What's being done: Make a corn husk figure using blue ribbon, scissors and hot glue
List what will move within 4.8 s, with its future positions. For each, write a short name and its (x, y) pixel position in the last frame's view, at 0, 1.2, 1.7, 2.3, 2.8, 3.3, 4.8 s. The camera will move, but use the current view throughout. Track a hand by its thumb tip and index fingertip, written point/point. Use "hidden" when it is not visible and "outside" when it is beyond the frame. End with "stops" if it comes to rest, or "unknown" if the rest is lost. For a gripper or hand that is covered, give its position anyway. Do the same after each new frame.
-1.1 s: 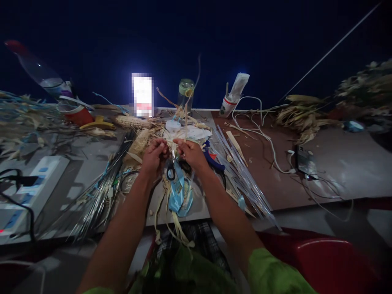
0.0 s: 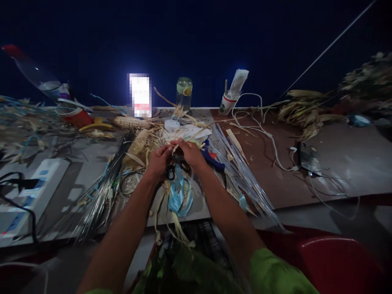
black-handled scissors: (174, 167) (174, 167) (174, 167) (174, 167) (173, 165) (173, 142) (183, 136)
thin corn husk strip: (175, 149) (176, 147) (173, 145) (158, 139) (141, 137) (140, 137) (144, 137)
left hand: (174, 148)/(176, 148) (173, 148)/(172, 149) (163, 142)/(168, 145) (165, 145)/(162, 147) (159, 141)/(152, 149) stops
right hand: (178, 138)/(170, 144) (183, 138)/(186, 141) (188, 135)/(190, 140) (175, 144)/(175, 148) (183, 167)/(183, 166) (183, 149)/(182, 148) (185, 138)/(177, 134)

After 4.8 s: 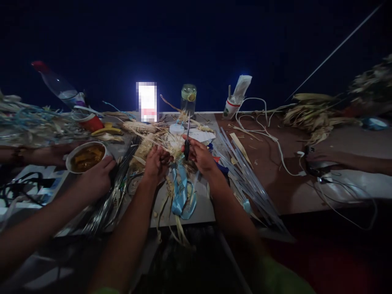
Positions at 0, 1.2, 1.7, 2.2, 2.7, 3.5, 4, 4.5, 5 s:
black-handled scissors: (187, 140) (170, 154) (168, 158) (168, 158) (169, 158) (190, 140) (191, 140) (201, 137) (192, 140)
thin corn husk strip: (150, 140) (139, 145) (141, 143) (141, 144) (143, 144) (180, 138) (186, 138) (183, 142) (183, 147)
left hand: (164, 145)/(160, 153) (149, 141)/(150, 153) (153, 143)/(154, 151) (154, 142)/(155, 153) (155, 142)/(155, 154) (177, 152)/(177, 155) (181, 156)/(180, 156) (174, 153)/(174, 153) (176, 153)/(176, 155)
right hand: (189, 142)/(182, 138) (167, 164)/(168, 159) (165, 166)/(164, 162) (164, 165)/(164, 164) (166, 165)/(166, 165) (180, 147)/(184, 137) (183, 144)/(188, 136) (189, 142)/(194, 134) (182, 143)/(191, 137)

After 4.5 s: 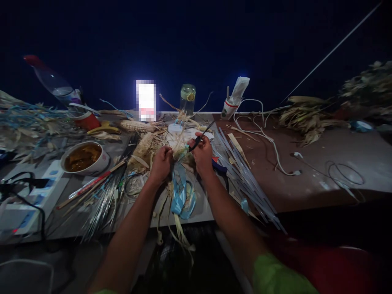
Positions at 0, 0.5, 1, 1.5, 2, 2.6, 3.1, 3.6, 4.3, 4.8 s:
black-handled scissors: (200, 137) (192, 139) (191, 138) (171, 151) stops
thin corn husk strip: (183, 142) (182, 147) (174, 144) (162, 130) (165, 131) stops
left hand: (173, 152)/(173, 153) (175, 152)/(175, 155) (168, 149)/(169, 152) (156, 146)/(158, 147) (158, 147)/(160, 147) stops
right hand: (188, 141)/(194, 134) (182, 143)/(191, 136) (182, 144)/(186, 137) (169, 162)/(171, 156) (167, 163)/(168, 155) (167, 161)/(167, 155) (168, 159)/(168, 155) (169, 158)/(169, 155) (167, 162)/(168, 157) (166, 161)/(167, 156)

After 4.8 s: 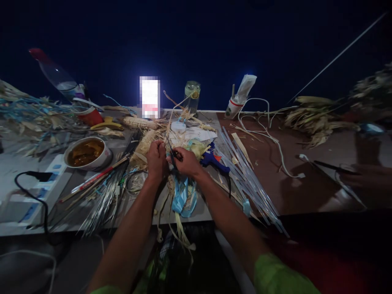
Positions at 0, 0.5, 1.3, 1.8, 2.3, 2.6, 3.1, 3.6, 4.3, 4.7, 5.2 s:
black-handled scissors: (172, 151) (173, 151) (173, 151) (173, 151) (175, 150) (178, 149) (189, 148) (188, 141) (189, 140) (187, 142) (182, 152)
thin corn husk strip: (168, 128) (168, 129) (169, 130) (169, 130) (169, 130) (169, 132) (163, 147) (177, 147) (176, 146) (170, 144) (164, 143)
left hand: (162, 144)/(164, 146) (162, 144)/(164, 146) (163, 145)/(165, 147) (163, 145)/(165, 147) (162, 144)/(164, 146) (162, 144)/(165, 147) (159, 144)/(161, 146) (172, 147)/(174, 149) (173, 145)/(169, 148) (168, 143)/(163, 147) (164, 142)/(160, 147)
right hand: (168, 159)/(169, 154) (169, 157)/(169, 155) (170, 157)/(170, 154) (170, 157)/(170, 154) (172, 156)/(171, 154) (175, 156)/(175, 155) (189, 156)/(187, 154) (180, 148)/(184, 140) (178, 145)/(184, 137) (179, 150)/(182, 142) (180, 161)/(180, 158)

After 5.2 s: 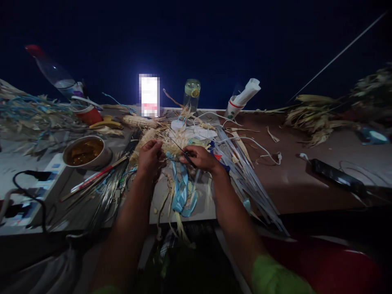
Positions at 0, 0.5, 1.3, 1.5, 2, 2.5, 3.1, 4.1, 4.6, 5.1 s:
black-handled scissors: (183, 151) (180, 152) (181, 153) (184, 149) (185, 140) (182, 141) stops
thin corn husk strip: (164, 142) (165, 143) (164, 144) (165, 144) (169, 145) (171, 146) (174, 145) (183, 146) (184, 146) (184, 149)
left hand: (164, 141)/(160, 146) (164, 141)/(160, 146) (165, 142)/(160, 147) (165, 142)/(160, 147) (168, 143)/(164, 146) (171, 144)/(171, 144) (172, 144)/(172, 145) (178, 148)/(179, 144) (181, 150)/(183, 147) (183, 153)/(185, 153)
right hand: (181, 160)/(181, 157) (179, 163)/(179, 160) (180, 163)/(179, 161) (182, 156)/(181, 154) (184, 151)/(185, 139) (184, 151)/(184, 141) (178, 149)/(175, 144) (188, 142)/(188, 146) (188, 143)/(191, 147) (188, 145)/(191, 149)

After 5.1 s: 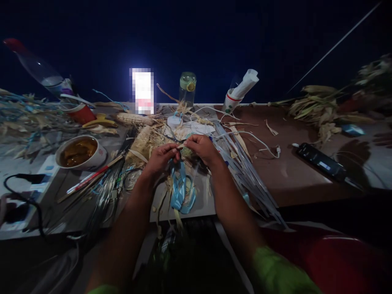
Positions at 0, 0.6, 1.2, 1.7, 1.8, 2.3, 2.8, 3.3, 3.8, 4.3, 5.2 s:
thin corn husk strip: (181, 146) (181, 148) (156, 140) (156, 139) (163, 140) (158, 145) (157, 146) (166, 152) (159, 145) (161, 140) (165, 140)
bunch of long corn husk strips: (175, 213) (175, 213) (175, 213) (159, 182) (162, 178) (167, 183) (170, 181) (196, 185) (169, 182) stops
left hand: (179, 150)/(181, 149) (179, 150)/(181, 150) (156, 137)/(155, 136) (156, 137)/(154, 138) (160, 138)/(157, 138) (163, 138)/(160, 139) (162, 138)/(160, 140) (171, 148)/(169, 151) (158, 136)/(159, 139) (159, 138)/(158, 142) (165, 141)/(163, 141)
right hand: (184, 142)/(187, 146) (184, 143)/(187, 147) (164, 189)/(158, 189) (176, 144)/(178, 148) (177, 143)/(178, 148) (168, 150)/(169, 151) (180, 154)/(173, 147) (180, 164)/(175, 168) (169, 148)/(168, 149) (173, 145)/(174, 149) (174, 144)/(173, 146)

